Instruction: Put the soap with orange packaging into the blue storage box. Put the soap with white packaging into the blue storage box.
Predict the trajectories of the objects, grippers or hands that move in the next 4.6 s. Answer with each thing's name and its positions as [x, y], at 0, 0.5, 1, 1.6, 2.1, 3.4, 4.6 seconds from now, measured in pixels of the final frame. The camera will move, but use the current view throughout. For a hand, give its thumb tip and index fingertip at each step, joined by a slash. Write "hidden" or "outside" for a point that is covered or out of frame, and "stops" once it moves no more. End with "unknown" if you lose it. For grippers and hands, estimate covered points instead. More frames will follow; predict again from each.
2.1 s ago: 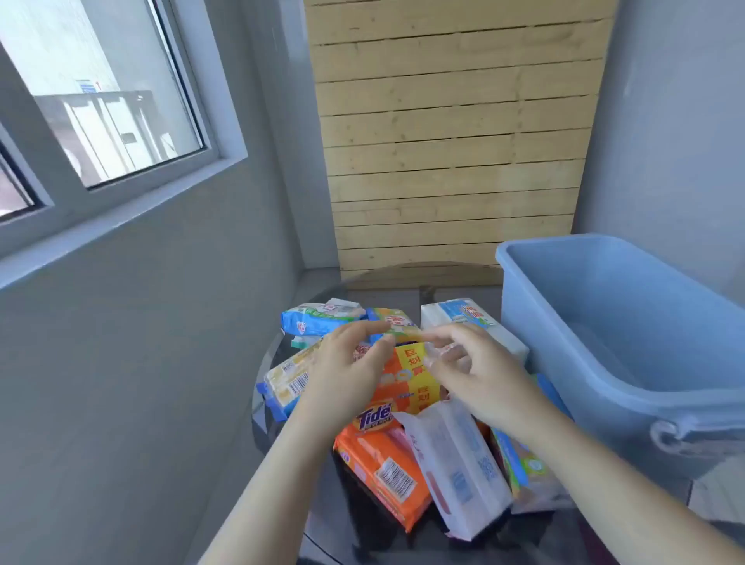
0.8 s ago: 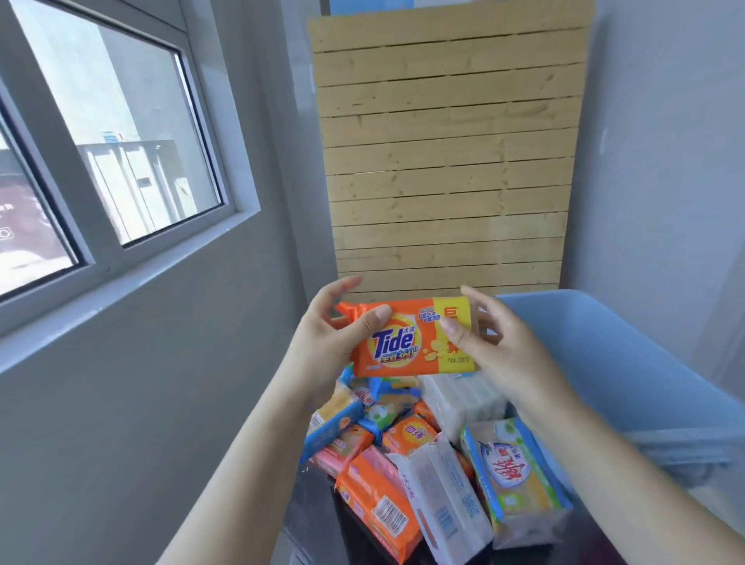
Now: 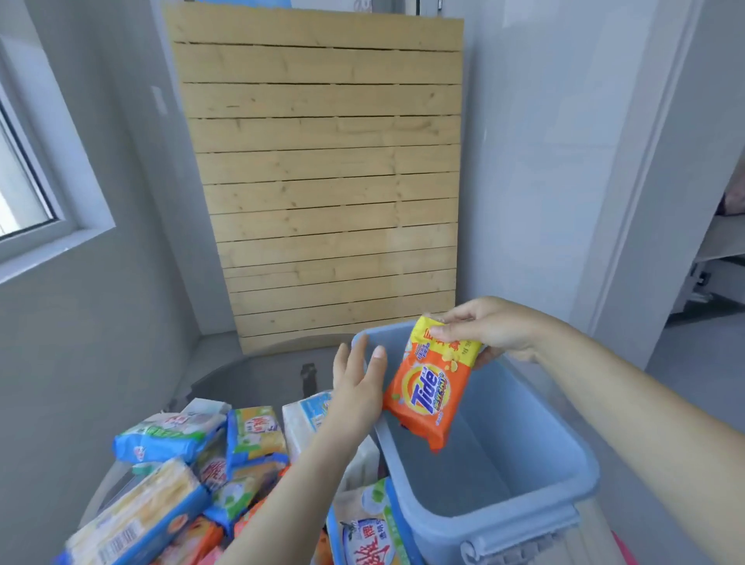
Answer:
orange Tide soap pack: [432, 380] [414, 421] [410, 428] [398, 448] stops
white soap pack with blue label: [320, 429] [320, 429] [320, 429] [320, 429] [322, 447] [343, 357] [443, 409]
left hand: [380, 344]/[369, 327] [370, 362]/[360, 340] [368, 364]/[352, 342] [324, 378]/[327, 361] [286, 431]/[300, 430] [307, 329]/[335, 318] [372, 376]/[348, 347]
right hand: [429, 333]/[427, 339] [395, 383]/[393, 382] [403, 408]/[413, 417] [394, 352]/[392, 357] [297, 424]/[326, 417] [329, 318]/[330, 342] [437, 387]/[440, 399]

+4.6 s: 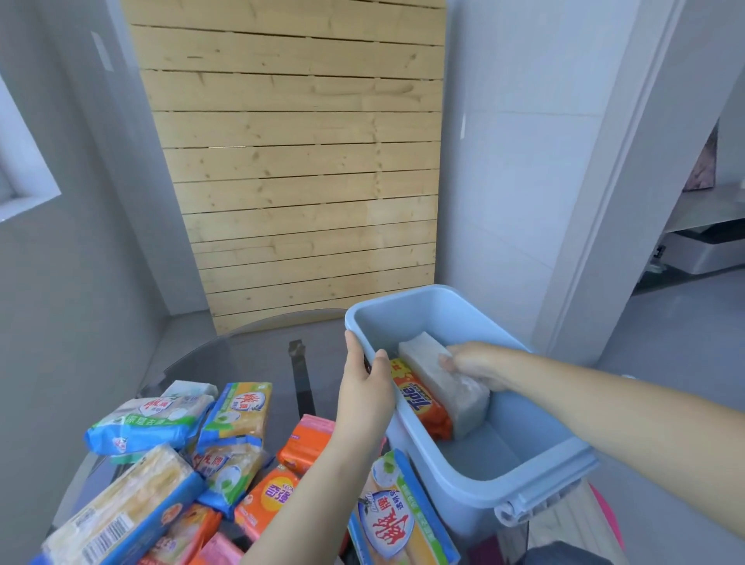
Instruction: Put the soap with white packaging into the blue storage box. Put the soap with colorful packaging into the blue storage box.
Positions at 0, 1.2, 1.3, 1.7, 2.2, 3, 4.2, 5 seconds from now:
large blue-green colorful soap pack: [393, 516] [393, 516] [393, 516] [390, 527] [354, 479] [454, 335] [512, 427] [505, 451]
left hand: [375, 349]/[347, 321] [349, 435]/[365, 428] [362, 459]/[376, 467] [368, 480]/[373, 494] [318, 422]/[330, 437] [408, 271]/[409, 293] [466, 380]/[463, 390] [476, 431]/[465, 385]
right hand: [437, 358]/[438, 370] [402, 476]/[386, 474] [393, 536]/[379, 539] outside [372, 547]/[389, 554] [482, 351]/[497, 299] [486, 411]/[469, 378] [528, 451]/[495, 403]

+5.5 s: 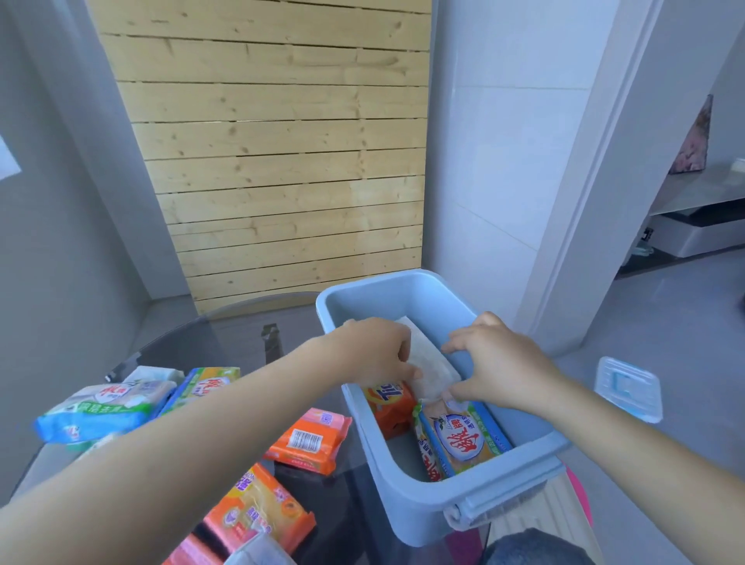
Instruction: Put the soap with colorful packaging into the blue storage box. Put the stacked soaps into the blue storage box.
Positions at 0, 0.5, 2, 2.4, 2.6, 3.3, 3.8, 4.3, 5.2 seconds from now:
white soap pack with pink stripe: [258, 552] [258, 552] outside [150, 545] [162, 510] [201, 475] [143, 510] [129, 519] [382, 297]
long yellow and blue soap pack: [51, 517] [51, 517] [51, 517] [51, 517] [51, 517] [116, 491] outside outside [393, 356]
left hand: [419, 365]/[397, 360] [332, 351]/[349, 349] [192, 552]/[194, 533] [89, 503]/[92, 493] [64, 475]/[94, 474] [83, 551]/[66, 470] outside/[86, 461] [65, 529]/[92, 510] [387, 300]/[394, 305]
right hand: [440, 391]/[431, 342] [381, 405]/[389, 363] outside outside/[110, 524] [119, 534]/[148, 488] [189, 469]/[188, 466] [116, 498]/[117, 482] [121, 510]/[146, 502] [396, 291]/[393, 333]

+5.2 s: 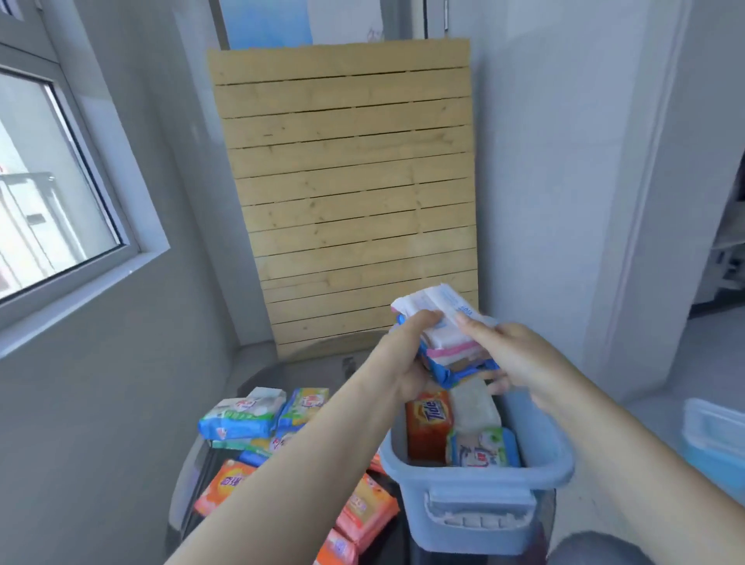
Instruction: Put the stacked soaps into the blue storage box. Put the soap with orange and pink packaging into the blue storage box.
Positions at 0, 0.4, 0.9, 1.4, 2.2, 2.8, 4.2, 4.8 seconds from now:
white soap pack with pink stripe: [443, 319] [475, 356] [479, 356] [479, 354] stops
long yellow and blue soap pack: [454, 361] [481, 396] [487, 400] [487, 398] [475, 395] stops
orange and pink soap pack, barcode face: [335, 550] [335, 550] [335, 550] [335, 550] [335, 550] [321, 546] [335, 493] [285, 420]
orange and pink soap pack: [365, 510] [365, 510] [365, 510] [365, 510] [365, 510] [365, 510] [354, 544] [289, 493]
left hand: [447, 320]/[452, 327] [478, 356]/[481, 363] [479, 359]/[493, 363] [478, 348]/[488, 364] [345, 413]/[372, 413] [283, 538]/[271, 511] [311, 498]/[309, 465] [252, 416]/[261, 376]
right hand: [453, 311]/[453, 344] [481, 353]/[496, 373] [484, 350]/[497, 326] [488, 350]/[499, 326] [373, 436]/[363, 414] [315, 552]/[319, 510] [336, 471]/[336, 468] [290, 411]/[271, 433]

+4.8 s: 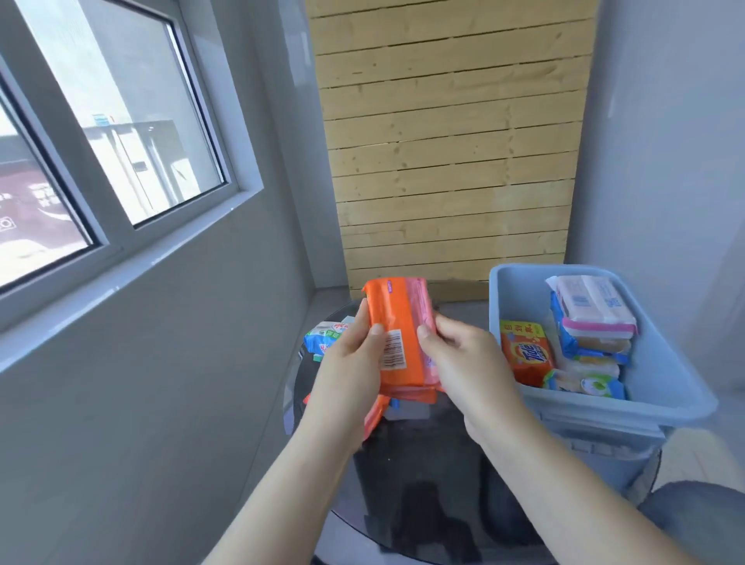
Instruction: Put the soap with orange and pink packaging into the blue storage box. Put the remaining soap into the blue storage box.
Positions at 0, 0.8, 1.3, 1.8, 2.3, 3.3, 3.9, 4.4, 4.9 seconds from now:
orange and pink soap pack, barcode face: [402, 332] [535, 286] [534, 312] [530, 321] [528, 309] stops
orange and pink soap pack: [409, 390] [533, 335] [536, 362] [529, 362] [525, 345] [527, 343] [531, 344] stops
orange and pink soap pack, logo face: [372, 414] [372, 414] [372, 414] [372, 414] [372, 414] [372, 414] [372, 414] [353, 398] [355, 402]
left hand: [379, 321]/[385, 289] [511, 282]/[514, 296] [519, 300]/[522, 304] [507, 304]/[494, 273] [508, 304]/[495, 272] [507, 302]/[493, 274] [413, 326]/[426, 314] [327, 384]/[326, 367] [326, 382]/[329, 385]
right hand: [416, 319]/[400, 335] [544, 278]/[539, 294] [554, 294]/[548, 293] [537, 362]/[521, 307] [534, 354]/[529, 293] [524, 346]/[534, 294] [460, 314]/[468, 288] [357, 391]/[366, 372] [358, 410]/[373, 378]

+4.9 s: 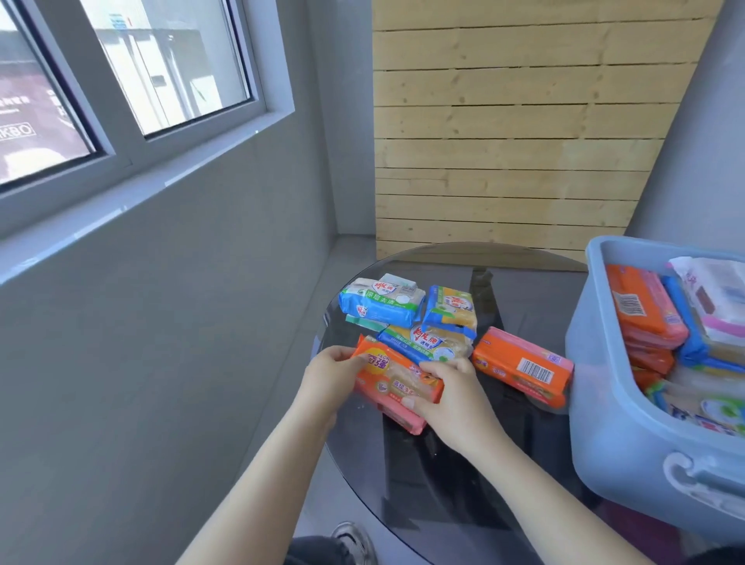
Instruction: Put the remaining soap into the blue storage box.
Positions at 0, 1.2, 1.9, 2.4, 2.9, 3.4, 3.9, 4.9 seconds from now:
orange and pink soap pack, logo face: [396, 382] [456, 292] [541, 238] outside outside outside outside outside
small yellow and blue soap pack: [451, 309] hidden [541, 313] outside [743, 429] [692, 423] [705, 425] outside
left hand: [364, 354]/[366, 358] [445, 284]/[457, 299] [527, 247]/[528, 243] outside [744, 410]/[726, 387] outside outside [519, 313]/[556, 319]
right hand: [402, 394]/[420, 356] [470, 283]/[472, 296] [563, 220]/[568, 210] outside outside outside outside [561, 341]/[548, 307]

